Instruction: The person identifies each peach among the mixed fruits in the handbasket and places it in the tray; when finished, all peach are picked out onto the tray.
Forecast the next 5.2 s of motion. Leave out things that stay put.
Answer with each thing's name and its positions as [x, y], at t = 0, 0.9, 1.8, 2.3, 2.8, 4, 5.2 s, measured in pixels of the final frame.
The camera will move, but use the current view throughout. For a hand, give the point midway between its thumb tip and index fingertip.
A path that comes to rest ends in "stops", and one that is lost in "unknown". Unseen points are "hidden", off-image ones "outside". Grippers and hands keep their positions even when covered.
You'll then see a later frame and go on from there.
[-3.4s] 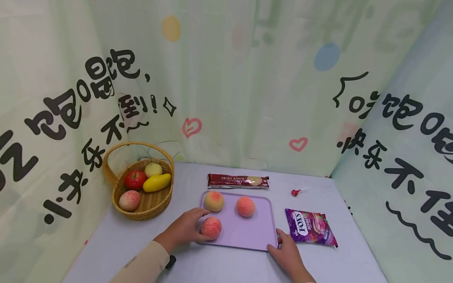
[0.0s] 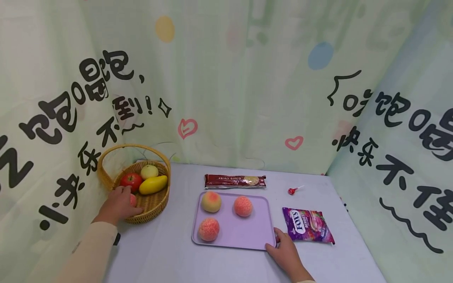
pink peach: [130, 201] [131, 202] [133, 192] [138, 188] [144, 188] [171, 190] [191, 195]
left hand: [145, 199] [142, 203] [146, 189] [149, 186] [157, 185] [184, 187] [203, 195]

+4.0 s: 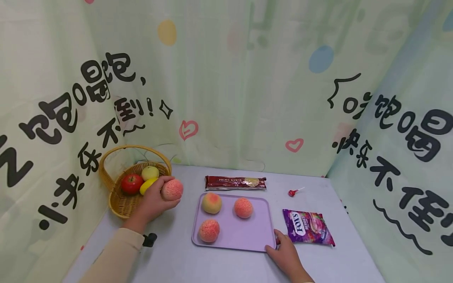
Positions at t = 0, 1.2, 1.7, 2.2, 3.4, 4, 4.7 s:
pink peach: [172, 190] [192, 196] [199, 198] [209, 202] [231, 216] [239, 224] [242, 233]
left hand: [185, 188] [203, 196] [210, 198] [220, 199] [242, 214] [249, 221] [251, 229]

